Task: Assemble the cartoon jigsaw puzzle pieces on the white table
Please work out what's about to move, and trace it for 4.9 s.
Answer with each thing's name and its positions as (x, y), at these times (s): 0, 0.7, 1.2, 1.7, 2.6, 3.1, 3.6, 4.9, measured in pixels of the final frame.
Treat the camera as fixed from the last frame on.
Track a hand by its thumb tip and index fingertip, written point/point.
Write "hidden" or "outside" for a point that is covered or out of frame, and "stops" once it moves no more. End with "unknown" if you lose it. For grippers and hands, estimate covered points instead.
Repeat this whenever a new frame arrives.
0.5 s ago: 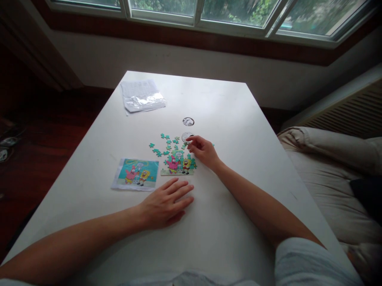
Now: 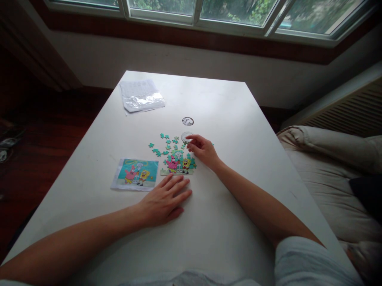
small green jigsaw piece: (186, 144) (188, 144) (188, 144) (188, 144) (196, 167) (196, 166) (195, 169) (193, 172)
right hand: (188, 145)/(187, 139) (189, 145)/(187, 141) (188, 145)/(187, 142) (189, 146)/(191, 144) (197, 166)/(199, 167) (197, 170)/(195, 166) (199, 171)/(195, 169) (196, 177)/(194, 180)

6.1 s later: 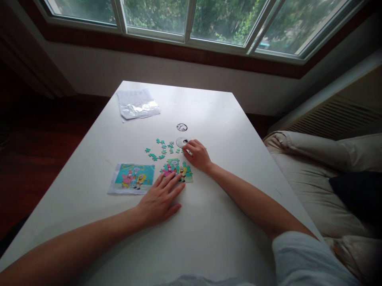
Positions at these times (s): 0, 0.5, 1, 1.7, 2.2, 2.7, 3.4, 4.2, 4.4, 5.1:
small turquoise jigsaw piece: (172, 143) (172, 143) (171, 142) (172, 141) (185, 152) (194, 165) (190, 172) (190, 172) (190, 173) (190, 175)
right hand: (185, 150)/(182, 152) (179, 140)/(177, 142) (174, 143)/(171, 142) (176, 144)/(174, 144) (187, 152)/(189, 150) (195, 164)/(197, 163) (192, 173)/(190, 173) (192, 173)/(192, 173) (192, 175)/(192, 173) (190, 178)/(192, 178)

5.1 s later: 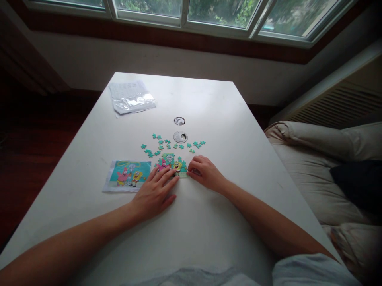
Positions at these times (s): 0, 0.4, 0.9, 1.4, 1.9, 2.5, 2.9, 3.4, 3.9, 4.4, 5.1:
small teal jigsaw piece: (157, 153) (157, 153) (157, 153) (157, 153) (157, 152) (179, 157) (190, 167) stops
left hand: (175, 195)/(180, 179) (175, 195)/(180, 178) (178, 210)/(188, 197) (178, 212)/(187, 198) (176, 205)/(185, 193) (177, 204)/(185, 190) stops
right hand: (188, 173)/(191, 174) (188, 173)/(191, 173) (166, 156)/(163, 156) (159, 152)/(155, 150) (161, 151)/(158, 151) (183, 159)/(180, 159) (193, 168)/(191, 168) (192, 166)/(190, 168) (192, 169)/(191, 168) (190, 169)/(191, 170) (196, 166)/(193, 167)

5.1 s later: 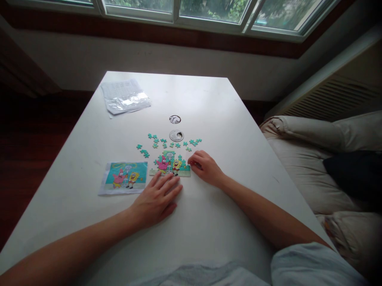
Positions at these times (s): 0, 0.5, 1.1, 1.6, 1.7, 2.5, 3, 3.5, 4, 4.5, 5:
right hand: (193, 164)/(190, 165) (193, 164)/(189, 166) (192, 164)/(189, 166) (190, 167)/(188, 166) (189, 170)/(187, 167) (189, 171)/(188, 166) (189, 170)/(189, 166) (187, 173)/(188, 174) stops

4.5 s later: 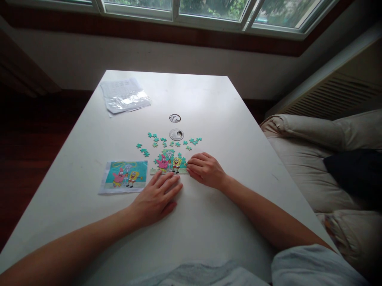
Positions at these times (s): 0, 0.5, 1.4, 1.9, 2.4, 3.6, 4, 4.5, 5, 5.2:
right hand: (189, 171)/(187, 170) (188, 171)/(188, 172) (189, 169)/(189, 170) (190, 168)/(189, 170) (190, 168)/(189, 170) (191, 161)/(190, 163) (191, 162)/(189, 163) (191, 160)/(189, 161) (166, 140)/(166, 140) (165, 140)/(165, 139)

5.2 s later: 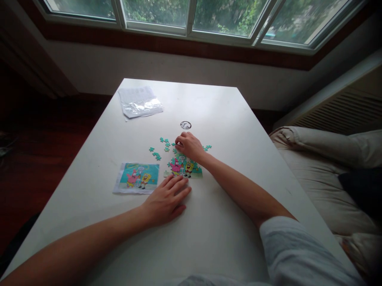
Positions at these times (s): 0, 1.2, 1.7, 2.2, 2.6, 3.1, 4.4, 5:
small blue-green jigsaw piece: (175, 145) (176, 145) (175, 150) (170, 161) (170, 165) (169, 165) hidden hidden
right hand: (177, 146)/(176, 145) (176, 142)/(176, 142) (174, 149)/(174, 146) (172, 164)/(168, 165) (172, 166)/(168, 166) (172, 166)/(170, 168) (168, 168)/(172, 164) (167, 171)/(172, 164)

